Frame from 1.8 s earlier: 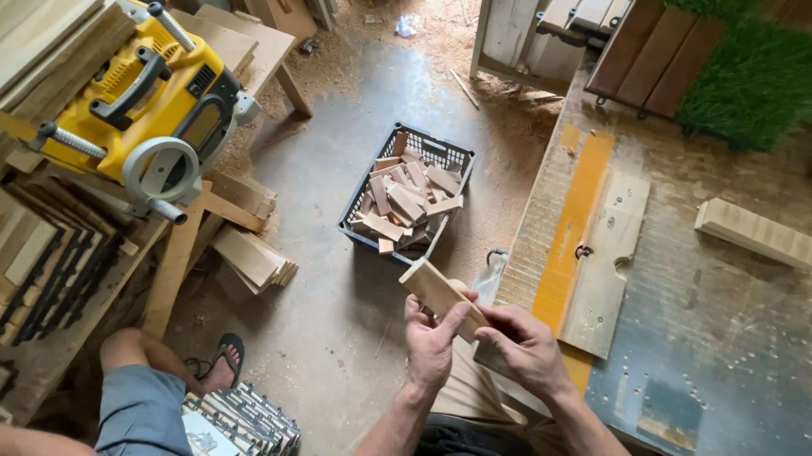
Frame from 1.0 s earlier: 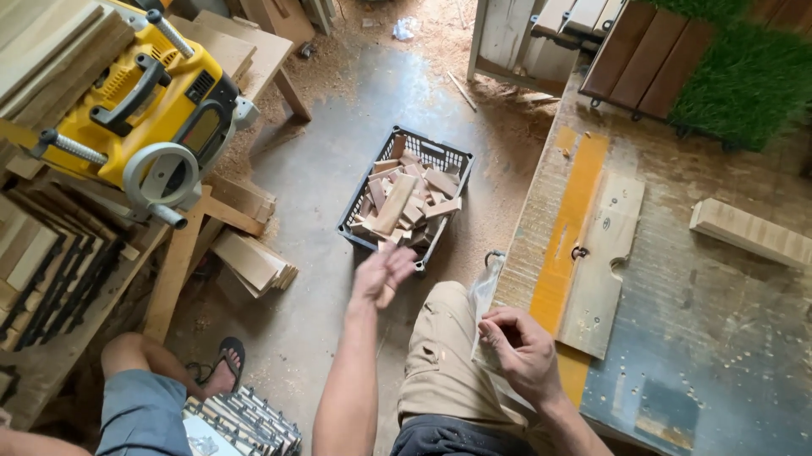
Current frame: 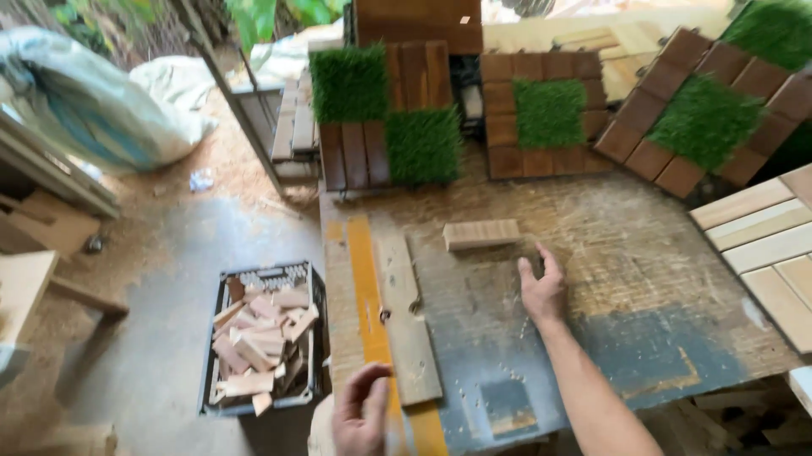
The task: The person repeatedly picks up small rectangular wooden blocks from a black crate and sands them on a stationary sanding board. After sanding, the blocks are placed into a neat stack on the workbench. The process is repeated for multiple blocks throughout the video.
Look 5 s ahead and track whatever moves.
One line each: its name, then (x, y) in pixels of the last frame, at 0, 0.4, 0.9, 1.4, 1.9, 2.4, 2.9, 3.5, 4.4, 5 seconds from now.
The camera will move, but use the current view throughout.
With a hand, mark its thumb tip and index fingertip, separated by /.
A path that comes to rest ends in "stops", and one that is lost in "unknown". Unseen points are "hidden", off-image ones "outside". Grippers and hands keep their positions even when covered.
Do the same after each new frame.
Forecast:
small rectangular wooden block: (482, 232) (482, 232) (483, 244) (476, 296) (391, 387) (355, 399) (365, 384) (364, 325) (363, 270) (346, 376)
left hand: (382, 381)/(383, 370) (479, 271)/(446, 235) (468, 276)/(458, 248) (473, 337)/(455, 303) (355, 425)/(345, 415) (321, 410)/(305, 390) (361, 398)/(343, 367) (366, 337)/(357, 316) (354, 274)/(350, 261) (330, 379)/(295, 353)
right hand: (525, 260)/(537, 244) (504, 261)/(515, 228) (517, 265)/(519, 244) (509, 313)/(514, 295) (434, 396)/(435, 383) (385, 397)/(387, 365) (379, 402)/(375, 361) (369, 338)/(370, 311) (372, 272)/(369, 249) (369, 415)/(373, 345)

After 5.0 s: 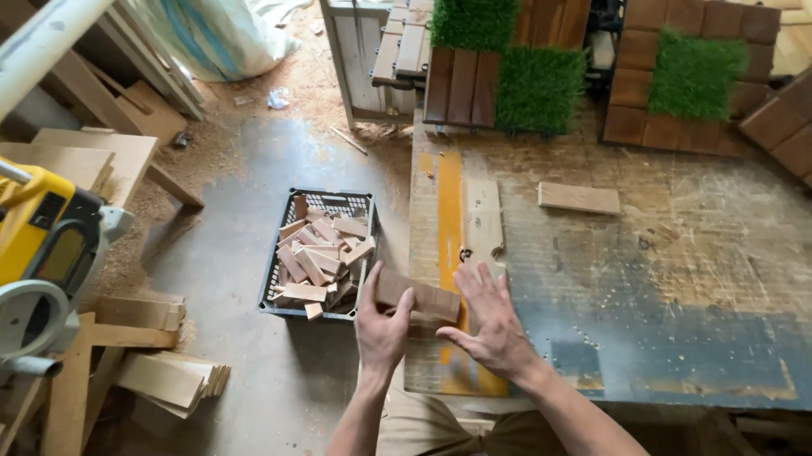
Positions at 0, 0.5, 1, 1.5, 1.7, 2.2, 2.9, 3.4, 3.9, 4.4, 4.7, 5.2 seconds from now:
small rectangular wooden block: (417, 296) (424, 319) (439, 289) (443, 270) (444, 264) (446, 248) (452, 244) (448, 300) (325, 235) stops
left hand: (410, 292)/(379, 262) (423, 309)/(382, 268) (438, 284)/(430, 259) (436, 262)/(430, 237) (438, 257)/(431, 233) (439, 242)/(432, 219) (424, 240)/(425, 264) (392, 326)/(398, 302) (314, 274)/(325, 280) (482, 296)/(483, 283) (573, 240)/(545, 191) (577, 245)/(544, 202)
right hand: (439, 335)/(456, 271) (447, 325)/(446, 289) (446, 288)/(448, 260) (444, 264)/(446, 237) (445, 260)/(447, 233) (444, 243)/(447, 217) (456, 242)/(453, 222) (463, 284)/(463, 275) (486, 294)/(479, 277) (605, 264)/(608, 251) (597, 231)/(635, 204) (593, 233)/(606, 213)

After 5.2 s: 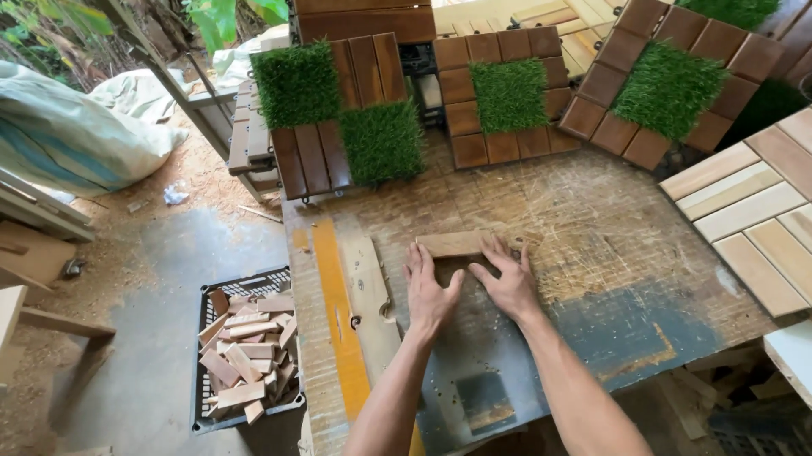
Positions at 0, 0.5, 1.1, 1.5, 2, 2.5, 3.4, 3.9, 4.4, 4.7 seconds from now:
small rectangular wooden block: (453, 244) (358, 363) (320, 394) (338, 363) (334, 321) (322, 280) (318, 401) (340, 380) (334, 325) (332, 306)
left hand: (462, 277)/(422, 246) (341, 390)/(316, 369) (300, 410)/(289, 400) (339, 376)/(330, 356) (333, 334)/(325, 316) (323, 297)/(314, 267) (310, 408)/(287, 419) (344, 396)/(335, 370) (338, 339)/(327, 316) (335, 321)/(325, 299)
right hand: (468, 264)/(476, 239) (397, 374)/(399, 356) (349, 407)/(347, 363) (344, 381)/(348, 346) (342, 335)/(340, 305) (335, 287)/(341, 258) (348, 416)/(344, 378) (347, 399)/(346, 363) (339, 340)/(336, 310) (338, 321)/(332, 294)

